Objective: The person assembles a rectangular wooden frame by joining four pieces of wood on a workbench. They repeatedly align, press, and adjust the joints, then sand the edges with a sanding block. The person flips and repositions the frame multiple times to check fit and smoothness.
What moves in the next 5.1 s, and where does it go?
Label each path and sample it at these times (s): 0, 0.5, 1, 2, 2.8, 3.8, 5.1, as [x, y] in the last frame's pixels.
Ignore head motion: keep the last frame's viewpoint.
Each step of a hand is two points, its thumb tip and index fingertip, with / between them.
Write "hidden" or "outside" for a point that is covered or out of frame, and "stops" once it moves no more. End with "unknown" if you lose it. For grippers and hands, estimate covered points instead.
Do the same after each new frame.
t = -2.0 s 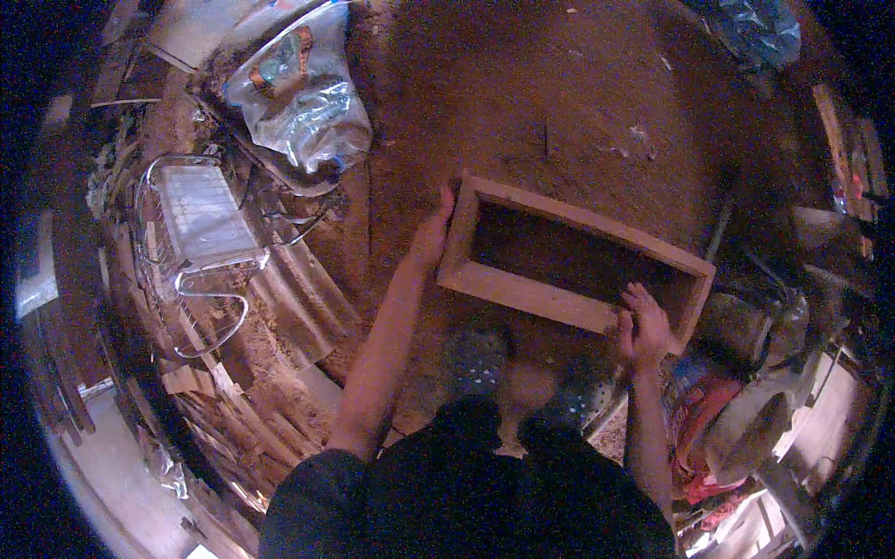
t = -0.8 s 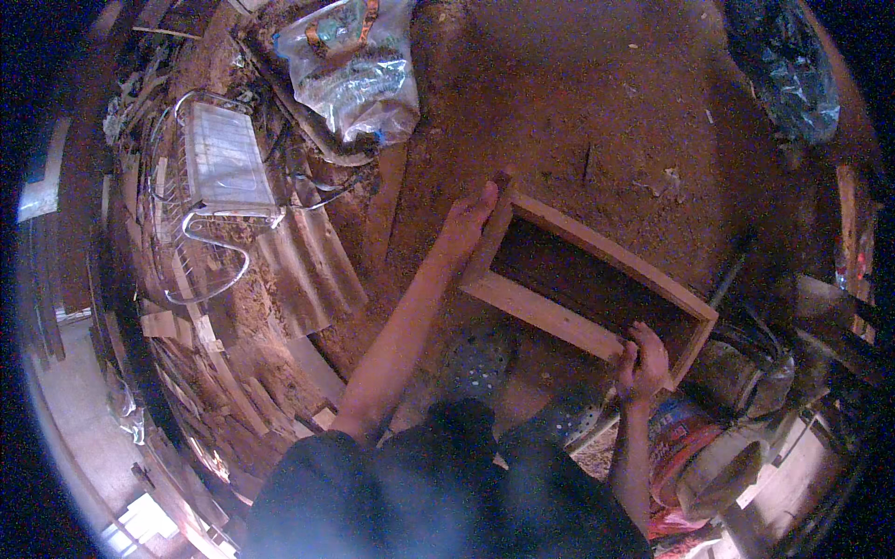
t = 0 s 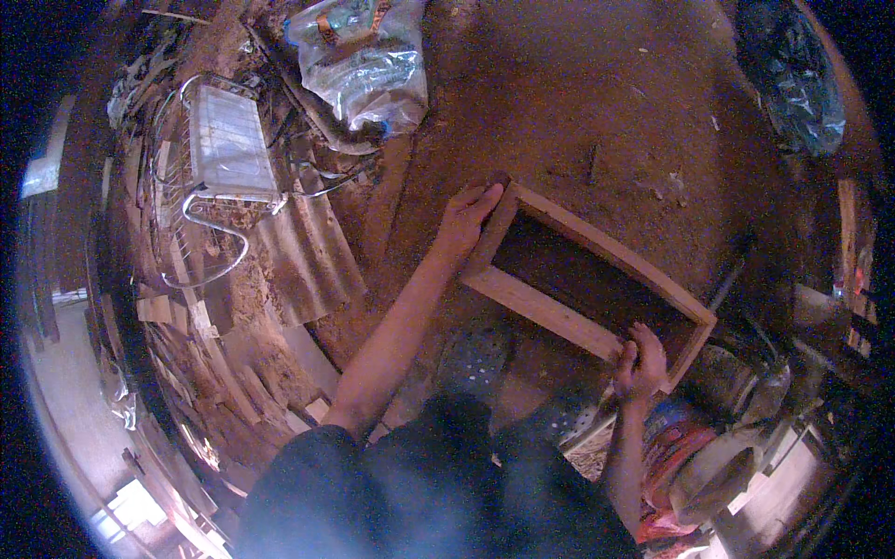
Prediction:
rectangular wooden frame: [590, 282] [591, 286] [591, 285] [593, 289] [592, 291] [592, 295] [569, 283]
piece of sandpaper: [496, 183] [483, 213] [463, 241] [496, 180] [484, 201] [433, 267] [655, 364]
left hand: [493, 194]/[488, 193] [476, 225]/[491, 235] [454, 239]/[479, 244] [484, 183]/[499, 193] [480, 216]/[478, 211] [431, 259]/[436, 253] [502, 217]/[461, 172]
right hand: [632, 342]/[634, 332] [631, 342]/[633, 333] [628, 343]/[632, 335] [617, 341]/[625, 334] [618, 342]/[626, 333] [613, 341]/[622, 329] [649, 385]/[679, 375]

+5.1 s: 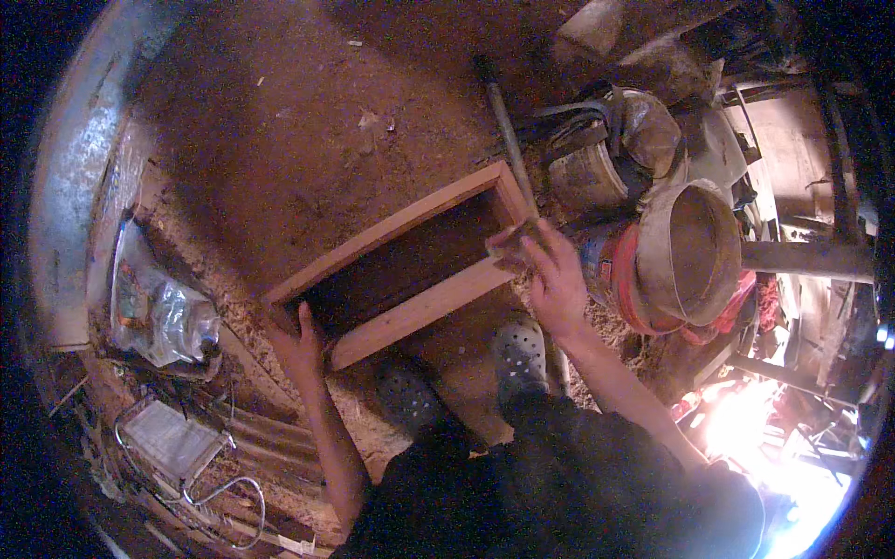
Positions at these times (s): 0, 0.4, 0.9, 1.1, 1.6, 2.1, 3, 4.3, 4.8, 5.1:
piece of sandpaper: [513, 245] [534, 200] [538, 211] [512, 154] [541, 214] [537, 192] [527, 170] [541, 202] [504, 163] [487, 144]
left hand: [304, 303]/[260, 308] [305, 301]/[265, 305] [306, 301]/[265, 303] [303, 299]/[261, 299] [307, 303]/[273, 305] [306, 304]/[267, 305] [305, 301]/[270, 300] [308, 301]/[279, 302] [306, 302]/[271, 304] [305, 301]/[267, 306]
right hand: [533, 261]/[542, 226] [526, 214]/[536, 205] [534, 213]/[531, 234] [511, 167]/[502, 189] [538, 212]/[533, 232] [534, 193]/[520, 219] [514, 184]/[512, 198] [517, 231]/[530, 224] [503, 198]/[504, 163] [494, 178]/[486, 149]

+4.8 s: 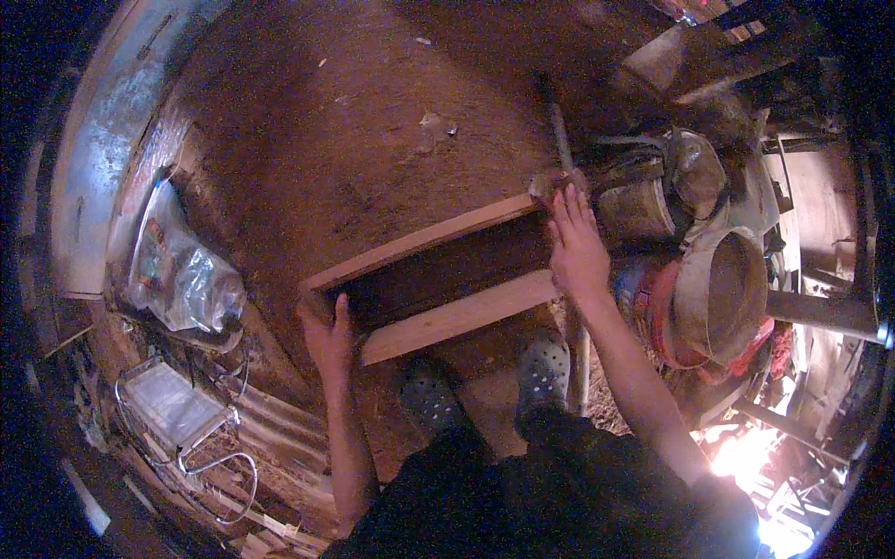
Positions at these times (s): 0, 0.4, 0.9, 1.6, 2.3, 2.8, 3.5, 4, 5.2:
piece of sandpaper: [558, 190] [545, 169] [567, 245] [571, 269] [530, 285] [584, 230] [574, 238] [585, 247] [585, 249]
right hand: [553, 223]/[559, 189] [547, 203]/[543, 173] [573, 280]/[569, 248] [569, 303]/[567, 278] [545, 311]/[527, 288] [588, 262]/[592, 236] [564, 237]/[584, 225] [582, 251]/[596, 249] [588, 243]/[601, 246]

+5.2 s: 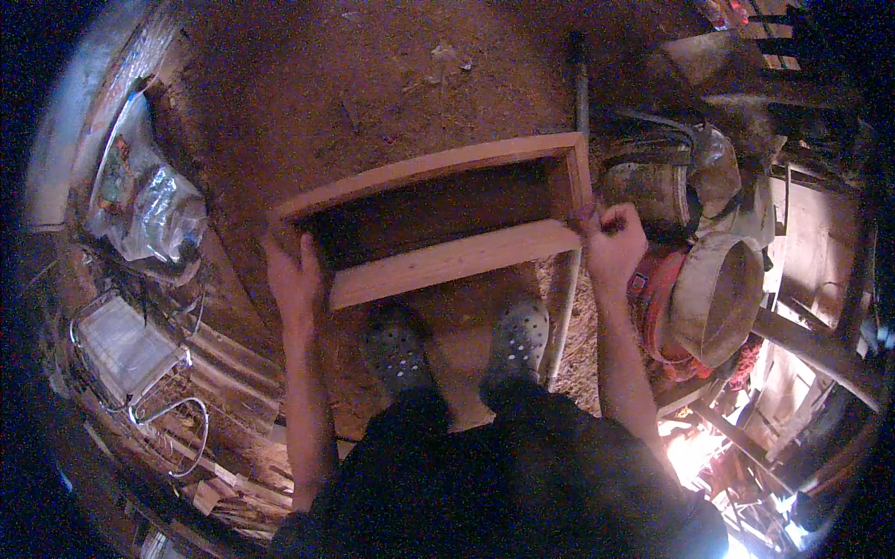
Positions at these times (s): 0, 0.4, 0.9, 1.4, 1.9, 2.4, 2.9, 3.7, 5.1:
piece of sandpaper: [587, 218] [584, 216] [589, 192] [599, 244] [555, 254] [619, 239] [595, 230] [569, 220] [574, 223]
right hand: [592, 213]/[605, 219] [591, 217]/[605, 224] [589, 200]/[595, 196] [594, 250]/[607, 239] [558, 266]/[564, 244] [608, 268]/[615, 236] [591, 259]/[601, 223] [586, 263]/[577, 222] [574, 268]/[561, 232]

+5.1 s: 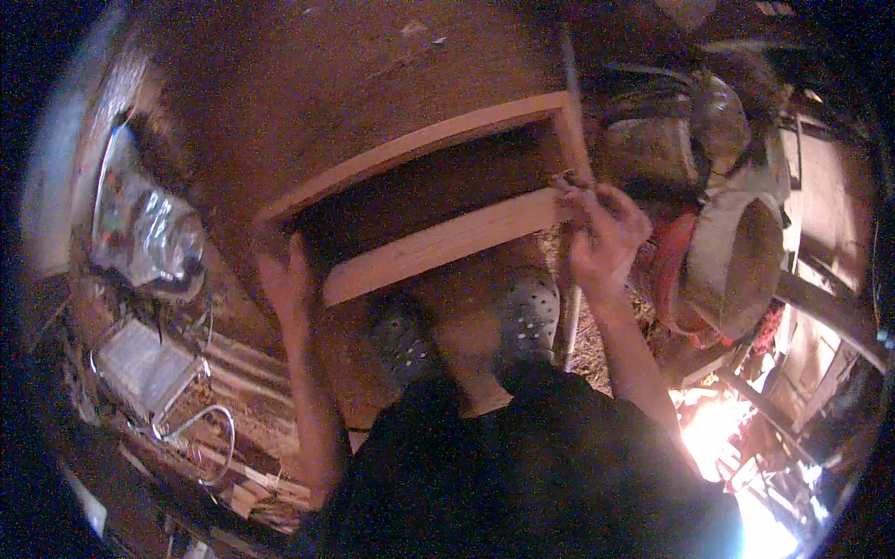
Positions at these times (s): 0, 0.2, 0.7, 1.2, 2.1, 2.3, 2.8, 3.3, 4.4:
piece of sandpaper: [572, 190] [474, 229] [493, 222] [325, 291] [282, 261] [322, 303] [302, 324] [317, 292] [378, 249]
left hand: [297, 236]/[260, 224] [297, 236]/[260, 231] [300, 231]/[269, 228] [250, 262]/[258, 246] [270, 285]/[267, 279] [273, 323]/[267, 319] [247, 332]/[247, 326] [257, 328]/[257, 322] [291, 215]/[268, 205]
right hand: [577, 239]/[559, 201] [498, 260]/[470, 236] [521, 244]/[495, 216] [355, 313]/[316, 296] [335, 268]/[286, 246] [364, 318]/[321, 305] [349, 331]/[311, 315] [359, 309]/[331, 298] [371, 272]/[382, 256]

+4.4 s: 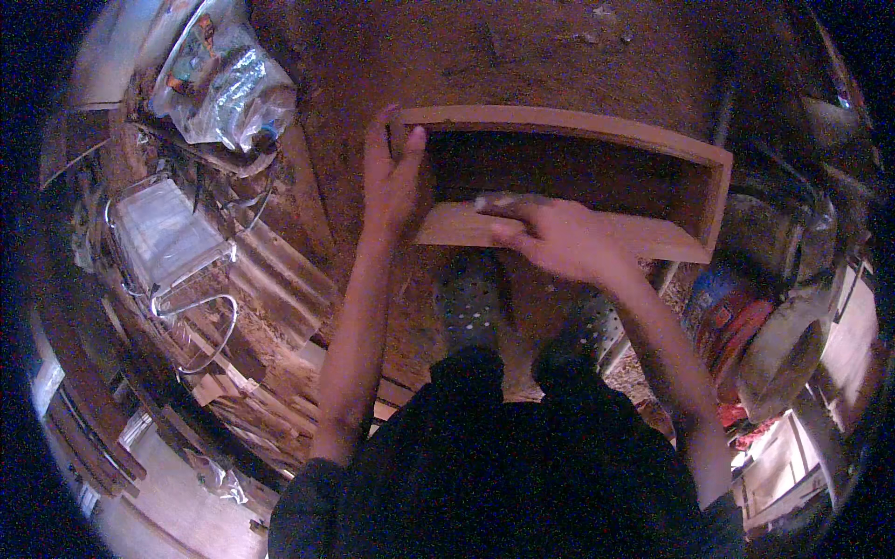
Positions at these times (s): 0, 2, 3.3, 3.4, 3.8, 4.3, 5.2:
piece of sandpaper: [503, 205] [501, 158] [658, 177] [672, 194] [655, 185] [749, 184] [711, 191]
left hand: [418, 130]/[390, 110] [389, 143]/[390, 133] [390, 128]/[383, 115] [393, 128]/[383, 114] [408, 130]/[387, 112] [410, 128]/[390, 111] [405, 126]/[380, 109]
right hand: [494, 227]/[499, 213] [519, 152]/[514, 146] [651, 214]/[650, 194] [664, 219]/[662, 202] [660, 202]/[664, 205] [745, 220]/[741, 197] [695, 234]/[696, 187]

